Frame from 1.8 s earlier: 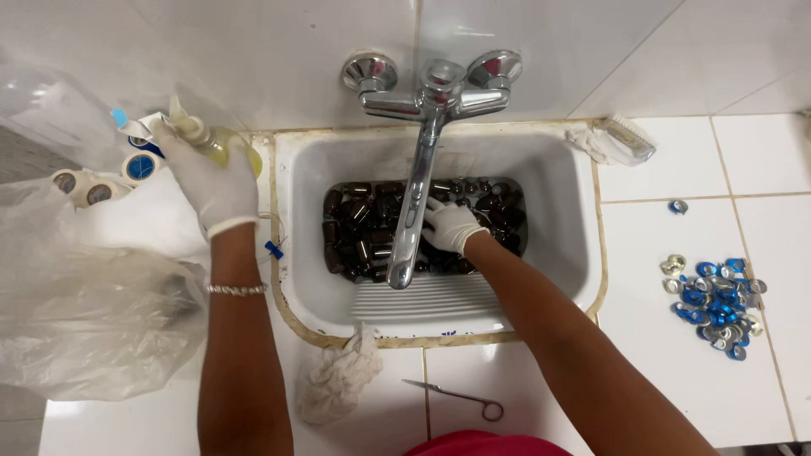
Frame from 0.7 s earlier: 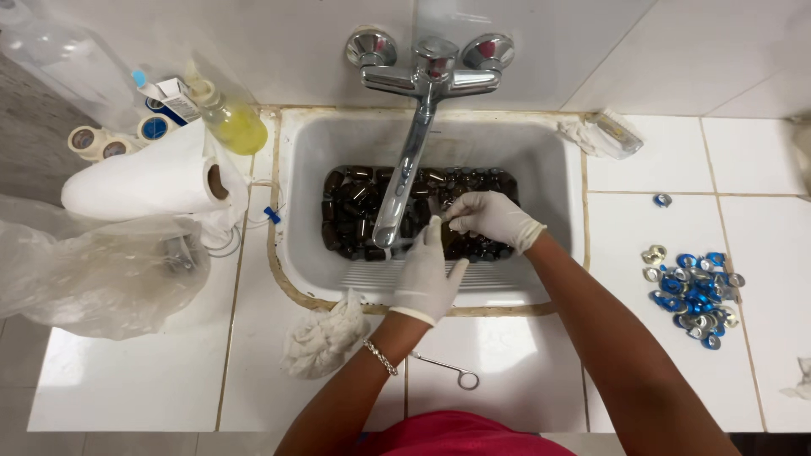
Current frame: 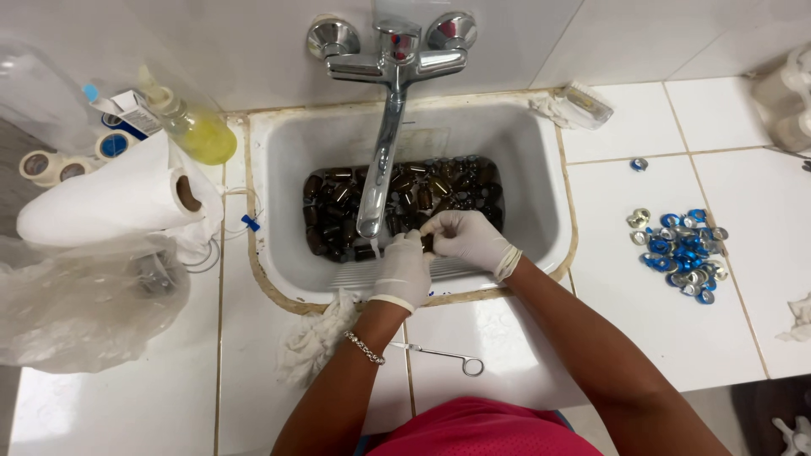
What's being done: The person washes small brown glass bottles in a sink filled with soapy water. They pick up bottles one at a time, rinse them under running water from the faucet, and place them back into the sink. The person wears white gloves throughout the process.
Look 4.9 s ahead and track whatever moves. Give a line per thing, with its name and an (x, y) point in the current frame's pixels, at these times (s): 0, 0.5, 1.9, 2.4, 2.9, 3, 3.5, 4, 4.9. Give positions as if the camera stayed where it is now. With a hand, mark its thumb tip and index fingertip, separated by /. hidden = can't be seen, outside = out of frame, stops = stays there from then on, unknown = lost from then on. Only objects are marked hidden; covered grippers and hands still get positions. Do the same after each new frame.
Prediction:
left hand: (433, 253)/(419, 238) (427, 254)/(418, 245) (370, 257)/(375, 256) (355, 226)/(357, 229) (355, 231)/(357, 233) (362, 236)/(359, 235) (355, 234)/(347, 219) (362, 245)/(351, 235) (367, 250)/(354, 239)
right hand: (434, 241)/(423, 232) (434, 244)/(422, 237) (432, 218)/(428, 210) (394, 219)/(403, 212) (393, 224)/(402, 218) (380, 213)/(388, 215) (347, 216)/(345, 202) (362, 238)/(352, 220) (362, 228)/(355, 219)

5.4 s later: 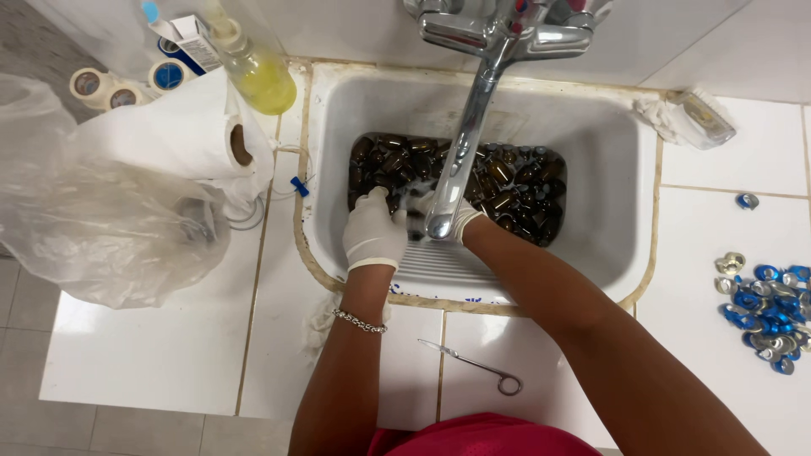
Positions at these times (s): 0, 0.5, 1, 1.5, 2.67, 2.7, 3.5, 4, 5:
small brown glass bottle: hidden hidden hidden hidden (417, 223) (418, 221) (404, 196) (402, 217) hidden
left hand: (401, 214)/(383, 195) (410, 221)/(385, 191) (414, 214)/(391, 178) (394, 219)/(384, 180) (406, 216)/(382, 187) (408, 216)/(383, 186) (416, 206)/(397, 181) (401, 226)/(386, 193) (416, 220)/(393, 195)
right hand: (436, 218)/(432, 215) (420, 207)/(408, 200) (416, 202)/(397, 190) (442, 221)/(422, 208) (419, 225)/(409, 217) (421, 224)/(410, 216) (431, 183)/(407, 186) (423, 215)/(407, 221) (407, 197)/(402, 191)

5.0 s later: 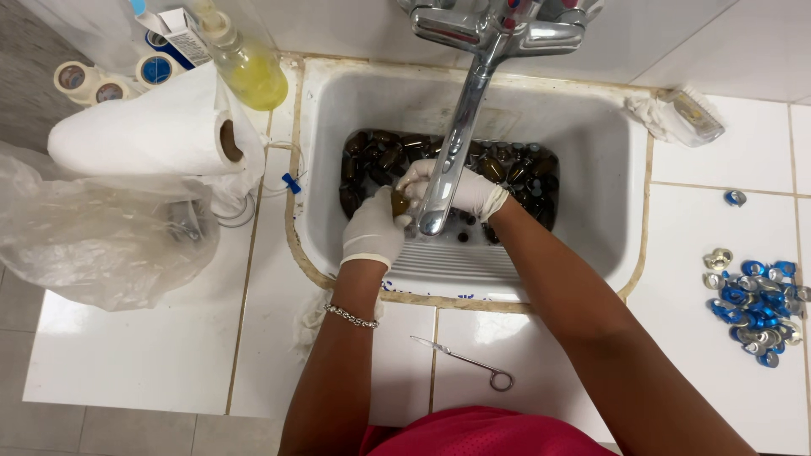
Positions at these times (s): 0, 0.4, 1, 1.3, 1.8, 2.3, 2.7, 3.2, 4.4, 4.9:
small brown glass bottle: hidden hidden hidden hidden hidden hidden hidden hidden (391, 195) (413, 199)
left hand: (409, 217)/(387, 192) (405, 218)/(391, 199) (391, 225)/(386, 206) (394, 222)/(386, 205) (399, 209)/(373, 187) stops
right hand: (401, 194)/(395, 188) (412, 200)/(401, 187) (422, 185)/(407, 180) (389, 196)/(381, 180) (415, 185)/(416, 178) (438, 185)/(427, 180) (428, 172)/(415, 173) (390, 196)/(382, 197) (436, 182)/(424, 176) (415, 185)/(412, 178)

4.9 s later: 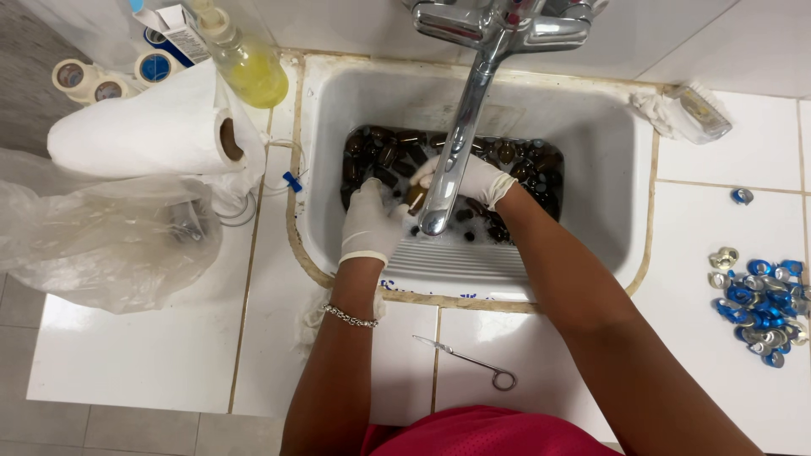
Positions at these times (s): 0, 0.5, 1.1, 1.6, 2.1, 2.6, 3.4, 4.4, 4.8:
left hand: (403, 209)/(381, 189) (404, 205)/(382, 182) (404, 205)/(382, 182) (405, 209)/(382, 182) (407, 202)/(397, 174) (404, 200)/(394, 181) (409, 210)/(378, 172) (407, 205)/(382, 172) (419, 205)/(397, 153)
right hand: (417, 183)/(413, 176) (391, 195)/(389, 186) (393, 203)/(389, 191) (409, 188)/(405, 175) (415, 184)/(400, 168) (427, 177)/(412, 168) (411, 178)/(411, 170) (454, 199)/(466, 197) (405, 192)/(400, 165)

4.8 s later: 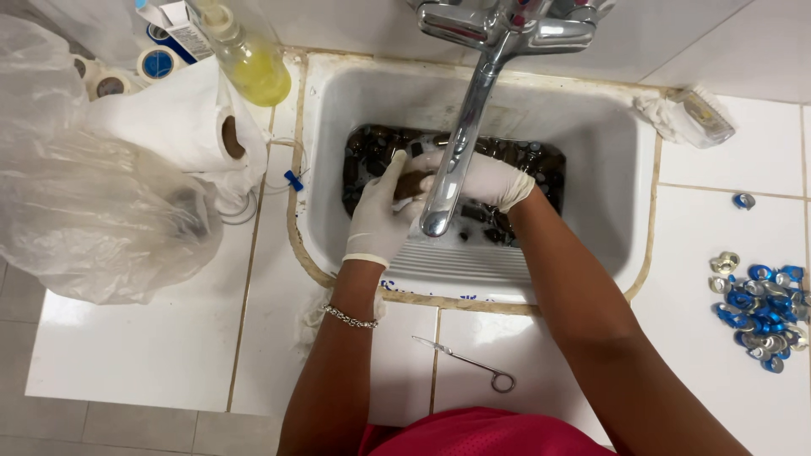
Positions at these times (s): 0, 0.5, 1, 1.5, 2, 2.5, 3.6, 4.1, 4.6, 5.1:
small brown glass bottle: hidden hidden hidden hidden hidden hidden (389, 184) (375, 170) hidden hidden
left hand: (420, 205)/(399, 153) (408, 198)/(399, 162) (397, 203)/(389, 162) (400, 204)/(377, 164) (404, 197)/(379, 162) (401, 199)/(381, 168) (394, 194)/(383, 174) (378, 184)/(357, 155) (337, 172)/(331, 154) (350, 170)/(344, 153)
right hand: (407, 192)/(402, 165) (417, 183)/(409, 159) (457, 177)/(462, 173) (422, 177)/(431, 151) (402, 195)/(406, 177) (413, 175)/(413, 167) (412, 173)/(387, 174) (405, 186)/(415, 161) (404, 209)/(391, 187) (412, 203)/(410, 194)

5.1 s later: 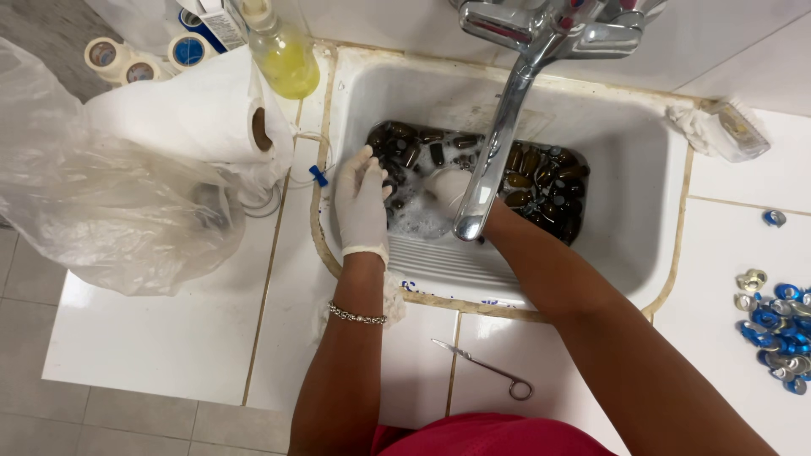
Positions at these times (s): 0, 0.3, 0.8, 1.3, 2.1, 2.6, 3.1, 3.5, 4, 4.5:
left hand: (376, 168)/(370, 150) (411, 180)/(381, 151) (408, 178)/(403, 153) (400, 179)/(384, 151) (390, 178)/(375, 153) (392, 176)/(377, 152) (407, 174)/(389, 148) (416, 178)/(405, 153) (415, 181)/(401, 159) (392, 180)/(366, 155)
right hand: (429, 203)/(427, 194) (412, 155)/(407, 137) (425, 166)/(410, 153) (404, 166)/(392, 142) (436, 199)/(445, 192) (413, 221)/(422, 209) (415, 156)/(403, 137) (429, 156)/(417, 148) (441, 154)/(418, 158) (407, 185)/(413, 169)

